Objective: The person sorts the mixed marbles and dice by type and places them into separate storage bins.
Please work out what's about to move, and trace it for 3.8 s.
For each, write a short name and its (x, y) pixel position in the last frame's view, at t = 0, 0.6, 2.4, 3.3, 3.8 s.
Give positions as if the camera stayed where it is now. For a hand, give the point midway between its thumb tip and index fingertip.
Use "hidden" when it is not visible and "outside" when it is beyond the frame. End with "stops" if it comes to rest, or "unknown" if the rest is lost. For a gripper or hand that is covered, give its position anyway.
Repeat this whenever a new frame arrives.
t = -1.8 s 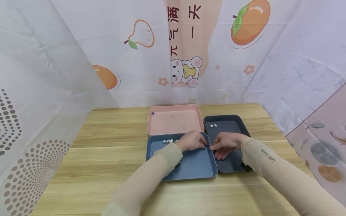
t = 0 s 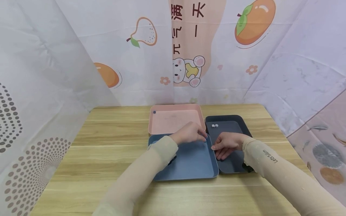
blue marble: (206, 139) (196, 125) (169, 114) (170, 117) (170, 118)
left hand: (206, 140) (196, 126) (168, 115) (169, 119) (169, 120)

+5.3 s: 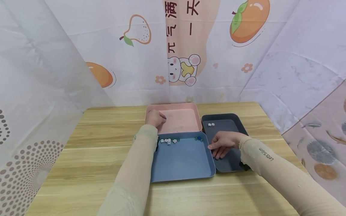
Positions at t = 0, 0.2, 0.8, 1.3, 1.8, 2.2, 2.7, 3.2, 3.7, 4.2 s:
left hand: (164, 120) (164, 118) (175, 113) (186, 117) (193, 126) (197, 137) (198, 140) (201, 141) stops

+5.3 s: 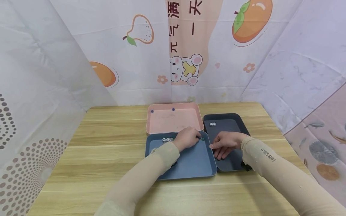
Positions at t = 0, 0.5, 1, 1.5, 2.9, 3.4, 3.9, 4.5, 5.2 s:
blue marble: (198, 138) (198, 138) (197, 139) (197, 139) (175, 111) (164, 111) (163, 111) (166, 111) (167, 116)
left hand: (199, 139) (198, 140) (197, 141) (198, 141) (174, 113) (164, 112) (162, 114) (165, 113) (167, 118)

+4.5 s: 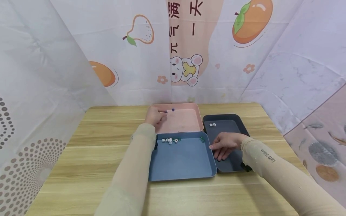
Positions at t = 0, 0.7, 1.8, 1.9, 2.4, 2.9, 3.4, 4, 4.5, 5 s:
left hand: (165, 113) (167, 119) (170, 114) (173, 113) (186, 122) (194, 131) (199, 137) (201, 139) (203, 142) (203, 143)

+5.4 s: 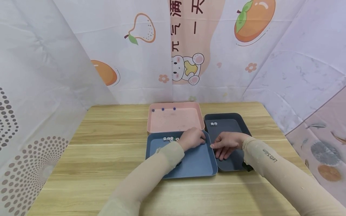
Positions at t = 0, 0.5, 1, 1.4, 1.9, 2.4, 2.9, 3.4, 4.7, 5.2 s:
green marble: (204, 140) (199, 130) (184, 119) (176, 116) (170, 116) (169, 118) (169, 118) hidden (155, 110) (155, 110)
left hand: (205, 142) (198, 132) (183, 120) (175, 117) (169, 117) (168, 120) (168, 120) (167, 116) (145, 152) (146, 154)

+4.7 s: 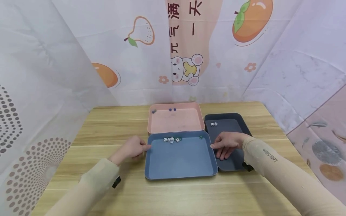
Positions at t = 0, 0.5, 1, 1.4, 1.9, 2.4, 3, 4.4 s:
right hand: (214, 151) (214, 150) (213, 151) (212, 141) (196, 134) (186, 140) (178, 142) (178, 143)

